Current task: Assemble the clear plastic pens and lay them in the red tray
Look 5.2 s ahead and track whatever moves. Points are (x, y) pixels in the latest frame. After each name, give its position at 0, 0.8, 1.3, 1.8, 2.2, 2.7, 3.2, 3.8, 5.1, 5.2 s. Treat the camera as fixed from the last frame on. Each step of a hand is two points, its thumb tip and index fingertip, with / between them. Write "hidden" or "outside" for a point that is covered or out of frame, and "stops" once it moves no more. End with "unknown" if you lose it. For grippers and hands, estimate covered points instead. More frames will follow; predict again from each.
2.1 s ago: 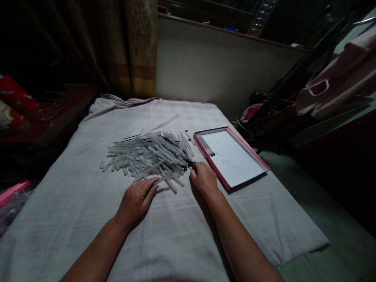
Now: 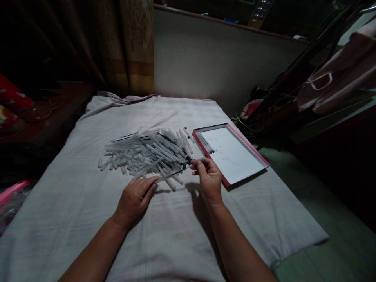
small black pen end plug: (200, 175) (199, 175) (174, 179) (173, 183) (174, 182) (175, 182) (176, 181) (176, 182) hidden hidden
left hand: (155, 187)/(158, 179) (153, 186)/(157, 177) (155, 188)/(159, 180) (157, 189)/(160, 182) (158, 190)/(161, 184) (158, 190)/(161, 184) (157, 190)/(160, 183) (157, 190)/(161, 183) stops
right hand: (197, 160)/(195, 163) (200, 175)/(198, 175) (177, 182)/(172, 180) (175, 182)/(172, 185) (175, 177)/(179, 191) (178, 180)/(178, 189) (177, 183)/(175, 183) (178, 182)/(175, 184) (173, 184)/(170, 179) (170, 186)/(168, 182)

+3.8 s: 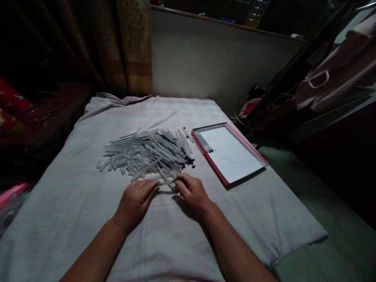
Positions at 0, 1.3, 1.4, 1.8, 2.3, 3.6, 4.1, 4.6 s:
clear plastic pen barrel: (161, 184) (162, 184) (164, 184) (168, 177) (171, 173) (166, 184) (162, 191) (162, 187)
clear pen cap: hidden hidden hidden hidden (144, 172) (146, 189) (149, 192) (150, 190)
left hand: (156, 190)/(160, 184) (158, 190)/(161, 183) (159, 192)/(163, 184) (134, 159)/(140, 153) (140, 177)/(141, 171) (149, 192)/(150, 187) (151, 195)/(152, 195) (150, 192)/(152, 189)
right hand: (177, 182)/(174, 184) (172, 184)/(169, 179) (169, 186)/(167, 182) (183, 175)/(182, 178) (186, 174)/(184, 173) (182, 182)/(178, 182) (176, 192)/(173, 194) (176, 186)/(174, 192)

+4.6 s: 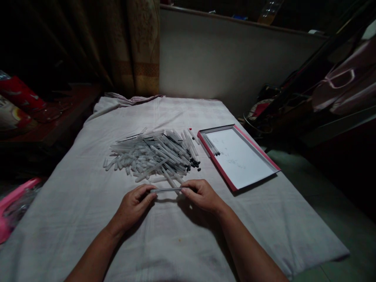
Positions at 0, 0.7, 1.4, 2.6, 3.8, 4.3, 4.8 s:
clear plastic pen barrel: (166, 190) (212, 141) (212, 142) (213, 145) stops
clear pen cap: (154, 191) (208, 136) (208, 136) hidden hidden hidden hidden
clear plastic pen barrel: hidden hidden hidden (158, 180) (147, 180) stops
black ink refill: hidden hidden hidden hidden hidden (166, 160) (169, 152)
left hand: (154, 193)/(156, 190) (152, 189)/(154, 185) (153, 189)/(155, 186) (149, 190)/(152, 180) (145, 187)/(149, 179) stops
right hand: (181, 189)/(178, 194) (216, 144)/(215, 145) (216, 145)/(213, 145) (166, 183)/(163, 183) (171, 167)/(173, 165) (172, 168)/(171, 165) (175, 157)/(173, 156)

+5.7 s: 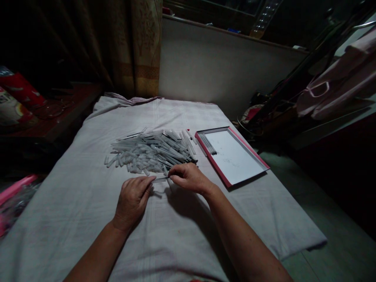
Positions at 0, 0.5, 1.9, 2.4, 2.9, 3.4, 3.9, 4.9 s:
left hand: (150, 186)/(154, 178) (147, 184)/(151, 176) (145, 184)/(150, 175) (152, 187)/(156, 177) (156, 188)/(159, 179) (157, 189)/(160, 180) stops
right hand: (174, 177)/(167, 179) (183, 174)/(177, 175) (176, 171)/(174, 172) (173, 179)/(169, 178) (172, 183)/(166, 181) (171, 183)/(166, 182) (172, 185)/(169, 182) (172, 186)/(169, 183)

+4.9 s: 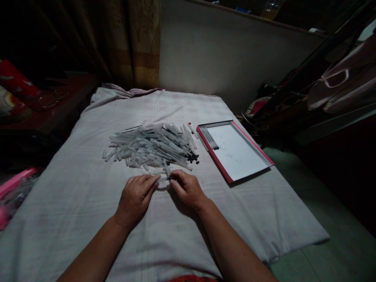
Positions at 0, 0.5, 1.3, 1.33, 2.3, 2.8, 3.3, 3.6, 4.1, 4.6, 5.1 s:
clear plastic pen barrel: (159, 179) (159, 179) (162, 180) (162, 180) (179, 165) (177, 168) (175, 171) (170, 174) (169, 175) (169, 176) (221, 133)
clear pen cap: hidden hidden hidden hidden hidden (150, 167) (151, 169) (151, 172) (154, 174) (154, 174) (214, 129)
left hand: (157, 185)/(160, 178) (157, 185)/(160, 178) (155, 186)/(160, 178) (156, 186)/(160, 178) (143, 169)/(146, 169) (152, 167)/(146, 166) (153, 169)/(147, 169) (155, 172)/(150, 169) (158, 172)/(154, 172) (158, 171)/(154, 170) (150, 170)/(150, 176)
right hand: (171, 181)/(168, 178) (170, 182)/(167, 178) (171, 179)/(171, 187) (171, 179)/(170, 186) (191, 164)/(187, 164) (188, 164)/(186, 166) (186, 166)/(184, 169) (180, 174)/(177, 172) (177, 179)/(171, 182) (175, 179)/(168, 182) (226, 137)/(224, 139)

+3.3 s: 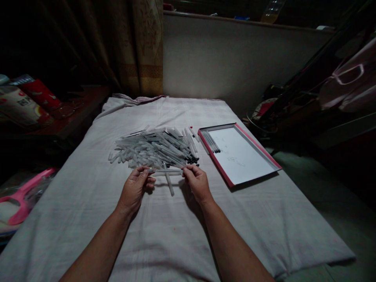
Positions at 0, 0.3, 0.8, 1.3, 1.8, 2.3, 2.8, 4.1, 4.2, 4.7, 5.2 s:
clear plastic pen barrel: (167, 171) (163, 174) (162, 175) (162, 176) (221, 136) (214, 140) (213, 137) (219, 141) stops
clear pen cap: (150, 170) (150, 174) (153, 175) (152, 175) (215, 132) (210, 134) (210, 134) hidden hidden hidden hidden
clear plastic pen barrel: (169, 182) (169, 182) (169, 182) (169, 182) (169, 182) (169, 182) (169, 182) (191, 175) (191, 175) (183, 159) (183, 159)
clear plastic pen barrel: (166, 175) (166, 175) (166, 175) (166, 175) (166, 175) (166, 175) (166, 175) (166, 175) (166, 175) (172, 175) (176, 182)
black ink refill: hidden hidden hidden hidden hidden hidden hidden hidden hidden (142, 159) (160, 169)
left hand: (151, 171)/(147, 171) (153, 173)/(150, 171) (155, 173)/(153, 174) (155, 172)/(153, 172) (148, 171)/(149, 177) (149, 171)/(150, 171) (145, 169)/(148, 174) (158, 159)/(161, 163) (152, 160)/(158, 163) (158, 165)/(152, 165) (167, 169)/(162, 170)
right hand: (183, 168)/(181, 171) (177, 175)/(175, 174) (174, 181)/(169, 184) (173, 180)/(167, 183) (228, 140)/(226, 142) (217, 143)/(215, 144) (213, 143)/(212, 139) (195, 170)/(193, 165) (197, 169)/(194, 166) (178, 183)/(174, 178) (175, 185)/(171, 179)

